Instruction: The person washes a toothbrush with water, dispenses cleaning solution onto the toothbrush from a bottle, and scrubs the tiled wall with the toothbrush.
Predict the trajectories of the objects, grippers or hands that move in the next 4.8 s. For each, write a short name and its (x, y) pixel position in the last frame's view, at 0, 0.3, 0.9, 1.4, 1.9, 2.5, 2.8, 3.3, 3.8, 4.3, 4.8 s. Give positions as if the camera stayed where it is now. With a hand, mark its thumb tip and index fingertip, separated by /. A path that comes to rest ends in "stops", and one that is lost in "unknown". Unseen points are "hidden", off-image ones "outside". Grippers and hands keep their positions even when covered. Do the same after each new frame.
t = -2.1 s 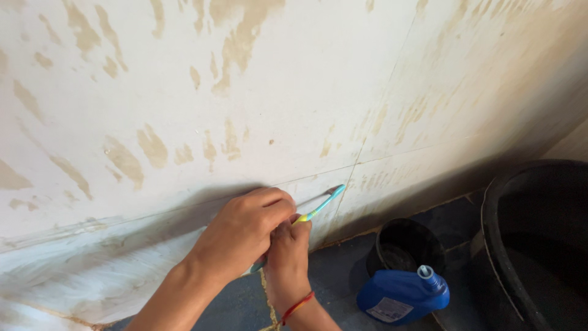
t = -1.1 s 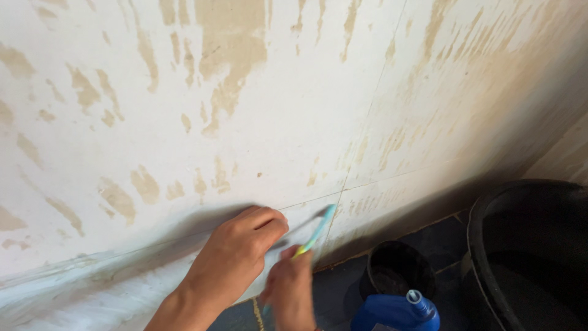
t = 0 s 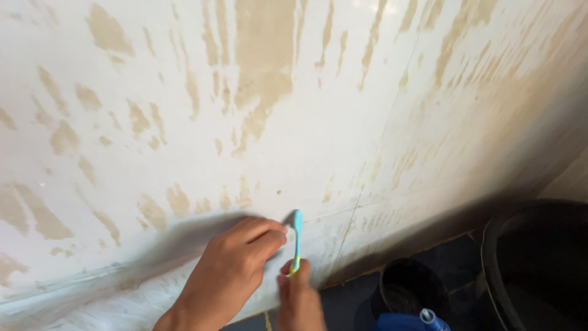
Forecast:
turquoise and yellow toothbrush: (296, 264) (354, 210) (386, 187) (383, 201) (398, 179) (305, 183) (266, 203) (245, 185) (241, 207) (249, 236) (270, 258)
left hand: (264, 251)/(282, 238) (240, 235)/(255, 227) (252, 236)/(274, 229) (262, 228)/(282, 223) (268, 231)/(288, 226) (178, 231)/(183, 220) (98, 227)/(93, 220) (91, 234)/(89, 229) (104, 228)/(102, 223) (100, 230)/(96, 226) (131, 232)/(131, 227)
right hand: (282, 275)/(289, 265) (366, 216)/(369, 216) (397, 188)/(393, 194) (392, 197)/(396, 201) (408, 184)/(407, 188) (314, 195)/(315, 194) (286, 201)/(271, 202) (270, 196)/(268, 199) (262, 207)/(258, 207) (257, 235)/(266, 232) (289, 259)/(288, 256)

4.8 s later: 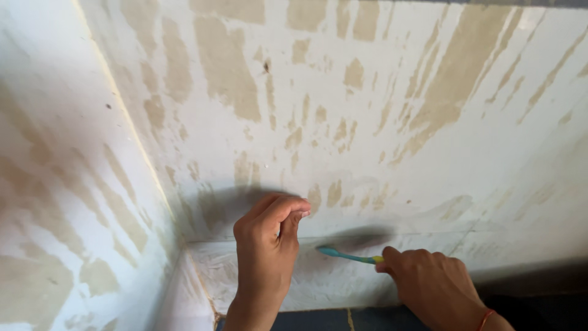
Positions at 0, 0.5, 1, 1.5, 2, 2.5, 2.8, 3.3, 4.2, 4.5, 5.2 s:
turquoise and yellow toothbrush: (376, 260) (382, 268) (379, 254) (385, 270) (381, 266) (381, 267) (384, 262) (371, 261) (338, 257) (334, 258) (306, 254)
left hand: (299, 207)/(303, 203) (308, 218)/(312, 213) (327, 232)/(326, 255) (398, 257)/(414, 267) (396, 254)/(411, 266) (390, 259)/(408, 277) (396, 258)/(404, 274) (383, 258)/(391, 280) (350, 251)/(365, 274) (341, 251)/(359, 272) (318, 244)/(337, 271)
right hand: (395, 266)/(393, 263) (402, 272)/(391, 269) (403, 263)/(392, 262) (404, 283)/(403, 273) (403, 278)/(401, 264) (400, 279)/(399, 270) (402, 277)/(401, 268) (385, 272)/(385, 268) (352, 267)/(353, 258) (352, 276)/(351, 266) (330, 259)/(328, 258)

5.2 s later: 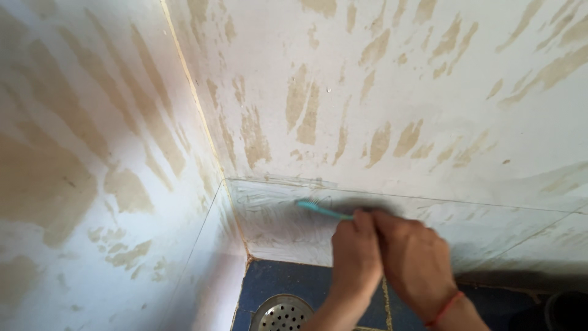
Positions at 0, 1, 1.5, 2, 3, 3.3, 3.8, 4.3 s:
turquoise and yellow toothbrush: (348, 217) (334, 230) (329, 222) (321, 213) (286, 218) (309, 214) (271, 214) (278, 217)
left hand: (364, 208)/(380, 241) (348, 220)/(370, 241) (338, 208)/(357, 232) (332, 205)/(347, 224) (303, 211)/(320, 228) (319, 220)/(324, 227) (283, 205)/(304, 220) (296, 210)/(299, 215)
right hand: (377, 226)/(374, 225) (362, 242)/(361, 238) (354, 234)/(351, 229) (344, 230)/(341, 217) (321, 231)/(315, 211) (321, 230)/(321, 211) (306, 218)/(309, 212) (303, 219)/(306, 215)

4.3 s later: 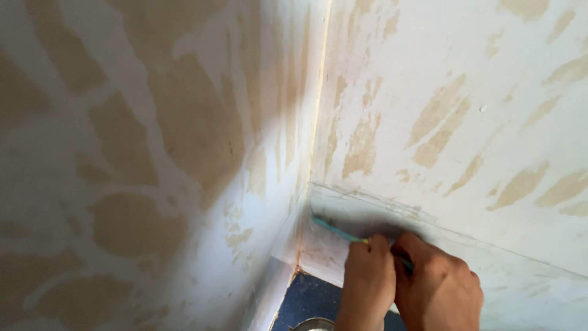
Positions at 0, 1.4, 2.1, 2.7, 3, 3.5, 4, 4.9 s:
turquoise and yellow toothbrush: (361, 242) (383, 254) (403, 273) (418, 263) (400, 265) (359, 246) (346, 241) (342, 254)
left hand: (383, 239)/(380, 245) (393, 252)/(403, 272) (419, 262)/(434, 280) (439, 272)/(436, 275) (411, 260)/(417, 275) (370, 241)/(383, 255) (359, 238)/(371, 251) (356, 249)/(366, 265)
right hand: (394, 253)/(399, 249) (410, 270)/(413, 268) (438, 283)/(441, 278) (459, 284)/(461, 274) (428, 279)/(431, 277) (390, 262)/(391, 259) (376, 255)/(377, 255) (369, 262)/(371, 267)

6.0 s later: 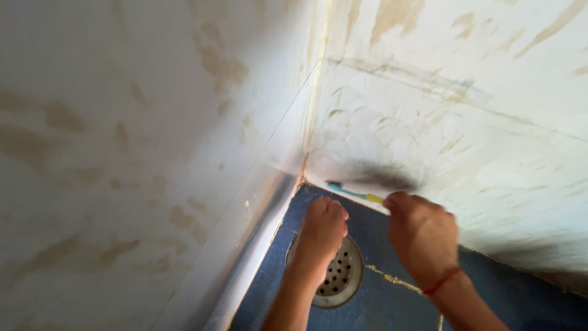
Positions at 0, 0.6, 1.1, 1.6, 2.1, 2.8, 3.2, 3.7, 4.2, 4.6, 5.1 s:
turquoise and yellow toothbrush: (372, 198) (390, 200) (413, 202) (435, 209) (461, 213) (455, 230) (445, 240) (494, 238) (453, 176) (399, 204) (393, 214)
left hand: (336, 208)/(346, 221) (373, 222)/(385, 226) (439, 206)/(439, 212) (465, 219)/(461, 229) (493, 223)/(477, 228) (477, 236)/(491, 242) (471, 239)/(491, 244) (484, 253)/(477, 235) (443, 174)/(428, 177) (392, 201)/(390, 204) (394, 215)/(375, 216)
right hand: (388, 201)/(383, 204) (414, 205)/(411, 208) (450, 231)/(451, 212) (473, 244)/(477, 229) (506, 247)/(509, 230) (501, 252)/(499, 243) (495, 255)/(494, 250) (531, 305)/(524, 286) outside/(569, 327) (445, 270)/(432, 265) (458, 275)/(436, 260)

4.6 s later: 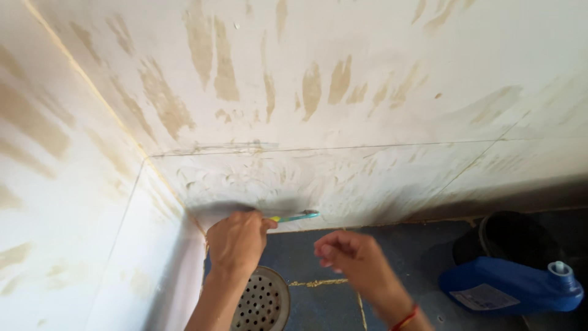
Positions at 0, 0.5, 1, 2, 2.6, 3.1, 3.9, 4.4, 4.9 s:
turquoise and yellow toothbrush: (275, 220) (282, 226) (287, 228) (292, 227) (317, 226) (342, 218) (345, 212) (350, 216) (339, 222)
left hand: (268, 221)/(270, 223) (282, 226)/(270, 234) (284, 225)/(269, 235) (290, 229)/(278, 237) (315, 222)/(300, 232) (330, 215)/(320, 227) (331, 219)/(327, 221) (331, 228)/(336, 228) (324, 229)/(329, 228)
right hand: (324, 249)/(317, 250) (335, 246)/(320, 243) (338, 257)/(323, 257) (337, 249)/(325, 244) (360, 244)/(347, 238) (380, 246)/(368, 241) (410, 248)/(398, 241) (433, 253)/(422, 244) (443, 254)/(431, 246)

